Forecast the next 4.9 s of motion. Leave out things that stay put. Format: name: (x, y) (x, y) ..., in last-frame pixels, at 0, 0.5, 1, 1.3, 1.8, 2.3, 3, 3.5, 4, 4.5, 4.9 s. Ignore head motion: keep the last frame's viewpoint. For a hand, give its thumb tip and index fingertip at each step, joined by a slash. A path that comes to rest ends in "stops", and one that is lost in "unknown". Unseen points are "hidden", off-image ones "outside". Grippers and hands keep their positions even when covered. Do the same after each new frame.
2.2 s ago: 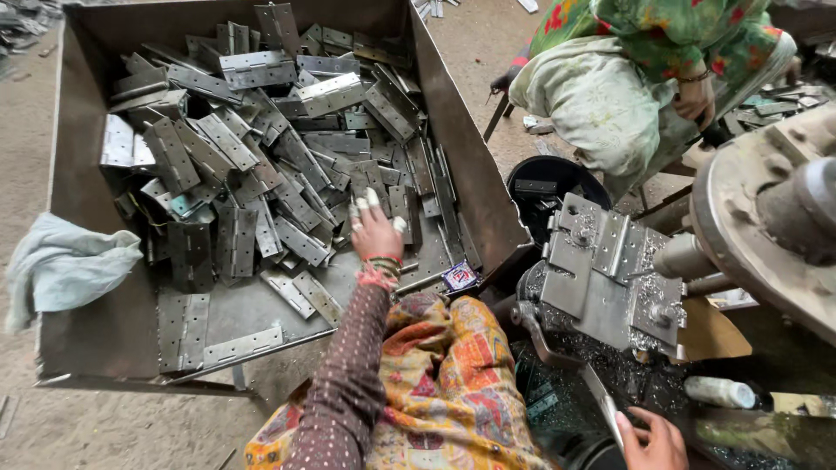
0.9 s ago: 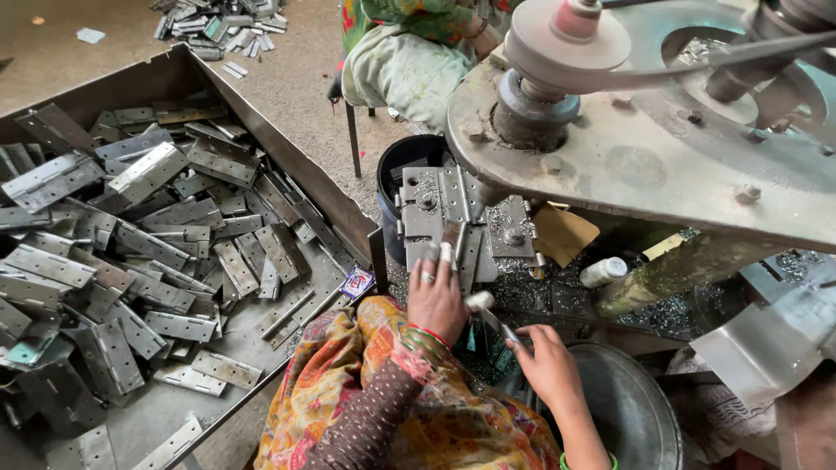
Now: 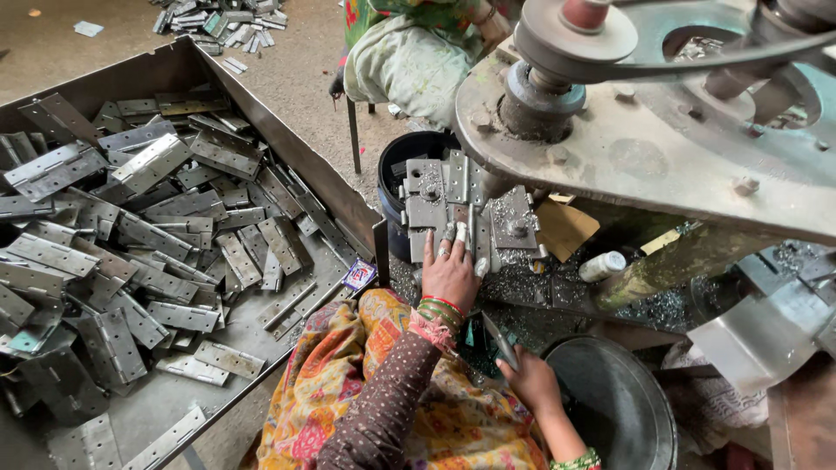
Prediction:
steel hinge: (465, 178) (458, 162) hidden hidden hidden hidden hidden hidden hidden hidden hidden
steel hinge: (469, 232) (464, 217) (468, 205) (467, 202) (461, 189) (471, 251) (447, 217) (450, 233) (469, 233) (466, 219) (466, 217)
metal drill press lever handle: (500, 341) (496, 334) (502, 319) (500, 337) (496, 342) (507, 326) (508, 327) (510, 328) (499, 338) (503, 320) (499, 333)
left hand: (472, 269)/(463, 249) (464, 248)/(459, 232) (467, 240)/(462, 232) (465, 246)/(460, 240) (458, 226)/(455, 227) (475, 287)/(472, 277) (457, 232)/(452, 227) (456, 266)/(434, 239) (476, 262)/(463, 238) (468, 248)/(460, 227) (468, 254)/(461, 239)
right hand: (501, 361)/(516, 360) (500, 356)/(516, 354) (502, 345)/(524, 342) (496, 363)/(511, 366) (497, 360)/(512, 364) (522, 315)/(542, 301) (526, 318)/(544, 305) (526, 319)/(541, 308) (500, 355)/(523, 350) (504, 347)/(525, 343) (500, 359)/(520, 358)

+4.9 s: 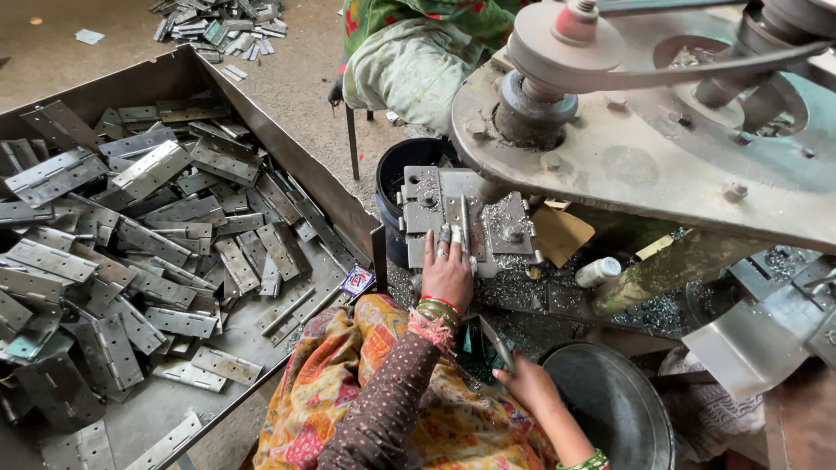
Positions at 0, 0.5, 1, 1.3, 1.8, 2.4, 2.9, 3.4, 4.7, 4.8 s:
steel hinge: (464, 226) (466, 215) (459, 201) (459, 199) (459, 199) (459, 199) (459, 199) (459, 188) hidden hidden
steel hinge: (281, 251) (281, 251) (281, 251) (281, 251) (271, 246) (294, 242) (462, 256) (465, 241) (464, 228) (462, 230)
metal drill press lever handle: (496, 342) (496, 349) (495, 355) (502, 343) (509, 334) (507, 333) (499, 325) (497, 321) (500, 327) (500, 330)
left hand: (465, 263)/(458, 247) (465, 256)/(459, 244) (458, 251)/(456, 236) (367, 257)/(380, 245) (295, 263)/(265, 250) (300, 262)/(290, 246) (460, 286)/(453, 249) (474, 272)/(457, 258) (463, 264)/(458, 253) (462, 265)/(457, 254)
right hand: (497, 368)/(517, 367) (496, 372)/(512, 373) (495, 373)/(513, 372) (502, 362)/(519, 362) (523, 333)/(533, 324) (520, 333)/(528, 326) (513, 328)/(521, 322) (507, 332)/(519, 323) (503, 357)/(523, 355) (501, 357)/(519, 354)

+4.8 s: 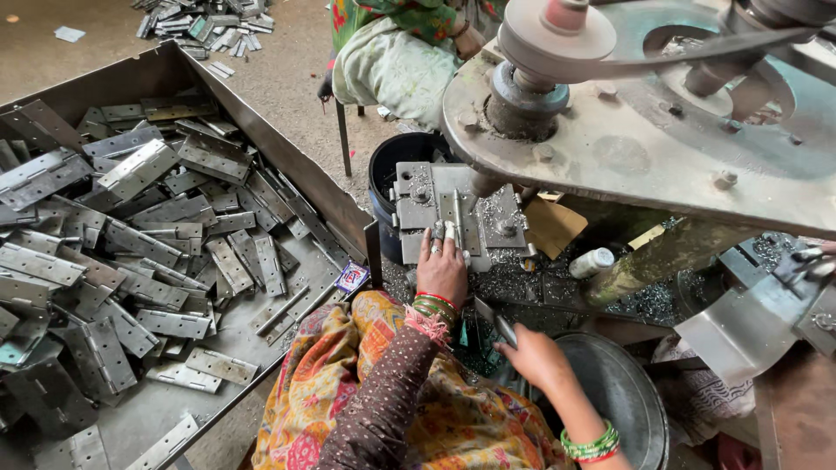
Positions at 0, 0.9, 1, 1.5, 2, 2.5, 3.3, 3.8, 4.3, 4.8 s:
steel hinge: (456, 222) (457, 208) (457, 210) (458, 207) (455, 189) (472, 263) (444, 208) (464, 253) (460, 227) (457, 220)
metal drill press lever handle: (496, 321) (493, 336) (494, 331) (493, 338) (491, 337) (502, 324) (501, 322) (502, 326) (492, 332) (492, 337)
left hand: (457, 258)/(451, 247) (457, 240)/(453, 229) (456, 240)/(453, 229) (458, 243)/(454, 238) (451, 224)/(447, 227) (474, 292)/(470, 280) (455, 229)/(450, 218) (469, 281)/(455, 250) (468, 264)/(455, 249) (459, 249)/(450, 233)
right hand: (498, 348)/(516, 344) (492, 357)/(513, 356) (493, 354)/(515, 349) (491, 360)/(509, 361) (493, 359)/(507, 354) (513, 318)/(533, 305) (516, 320)/(536, 308) (514, 322)/(532, 312) (491, 358)/(507, 351) (493, 354)/(510, 350)

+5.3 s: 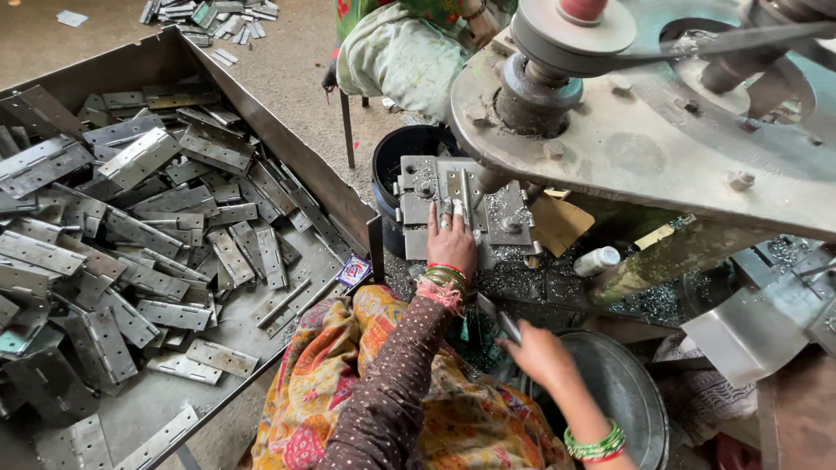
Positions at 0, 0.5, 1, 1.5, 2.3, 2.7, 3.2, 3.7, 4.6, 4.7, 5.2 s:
steel hinge: (464, 200) (464, 190) (460, 190) (460, 185) stops
steel hinge: (272, 258) (272, 258) (272, 258) (272, 258) (272, 258) (272, 258) (272, 258) (258, 251) (293, 232) (319, 215) (436, 230)
metal drill press lever handle: (500, 320) (501, 320) (496, 325) (498, 328) (495, 332) (516, 310) (516, 310) (516, 310) (496, 304) stops
left hand: (466, 235)/(458, 222) (462, 229)/(458, 230) (457, 225)/(451, 222) (456, 228)/(450, 225) (452, 230)/(449, 220) (278, 257)/(266, 248) (215, 281)/(199, 279) (272, 265)/(264, 257) (297, 251)/(278, 252) (327, 240)/(311, 237) (439, 262)/(433, 232)
right hand: (502, 345)/(520, 340) (500, 349)/(523, 351) (498, 346)/(520, 344) (494, 349)/(516, 350) (500, 354)/(517, 349) (317, 469)/(320, 433) outside (448, 350)/(449, 335) (502, 326)/(519, 311) (502, 327)/(520, 313) (499, 334)/(521, 324)

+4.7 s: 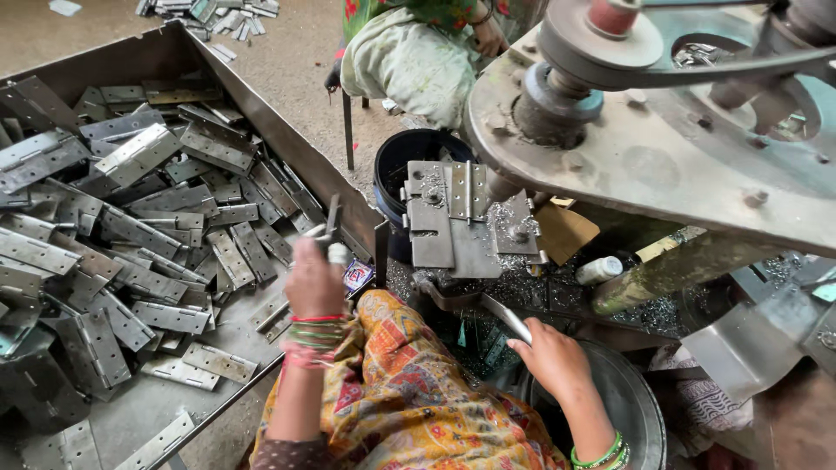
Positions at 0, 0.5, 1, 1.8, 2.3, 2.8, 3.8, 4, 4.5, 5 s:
steel hinge: (468, 192) (468, 192) (468, 192) (462, 169) hidden hidden hidden hidden hidden hidden
steel hinge: (329, 225) (450, 243) (473, 261) (471, 228) (474, 240) (473, 231) (474, 209) (471, 199) (470, 204) (505, 290)
metal drill press lever handle: (508, 319) (507, 318) (511, 321) (507, 320) (503, 326) (504, 324) (502, 344) (505, 328) (507, 333) (514, 335)
left hand: (336, 251)/(320, 247) (450, 275)/(445, 245) (482, 297)/(462, 265) (471, 257)/(462, 246) (475, 278)/(465, 271) (475, 262)/(464, 258) (471, 248)/(465, 243) (467, 232)/(462, 230) (465, 245)/(461, 242) (488, 296)/(490, 287)
right hand: (512, 341)/(530, 327) (509, 348)/(530, 338) (508, 346)/(530, 350) (506, 344)/(529, 349) (504, 352)/(523, 353) (505, 353)/(526, 353) (498, 369)/(517, 371) (504, 358)/(527, 356) (508, 349)/(523, 350) (529, 319)/(546, 305)

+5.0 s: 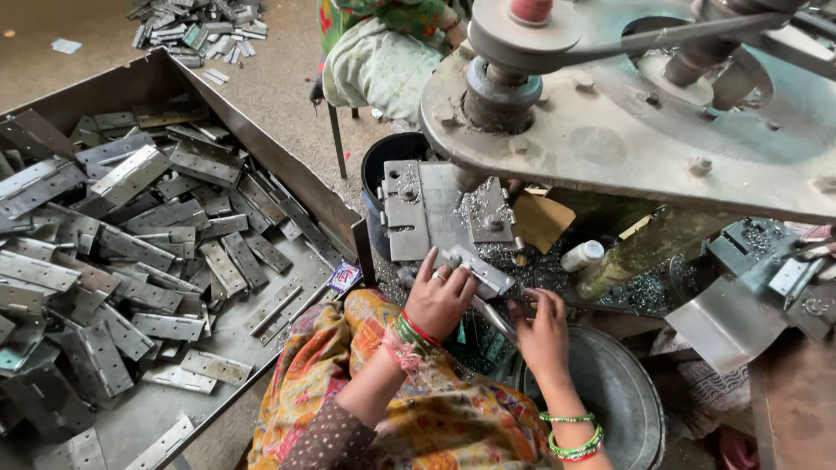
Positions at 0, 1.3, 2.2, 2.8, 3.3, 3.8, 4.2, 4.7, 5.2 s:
steel hinge: (478, 274) (453, 231) (452, 211) (452, 206) (451, 204) (451, 202) (452, 186) (441, 188) (441, 188)
left hand: (464, 282)/(466, 272) (463, 272)/(450, 245) (457, 244)/(449, 237) (455, 242)/(449, 234) (453, 239)/(449, 232) (452, 244)/(447, 238) (454, 228)/(449, 225) (308, 264)/(282, 250) (231, 283)/(217, 273)
right hand: (511, 303)/(528, 289) (490, 352)/(512, 345) (495, 345)/(515, 338) (492, 343)/(516, 341) (492, 344)/(514, 342) (491, 350)/(511, 350) (495, 356)/(512, 357) (513, 321)/(521, 308) (521, 324)/(529, 314)

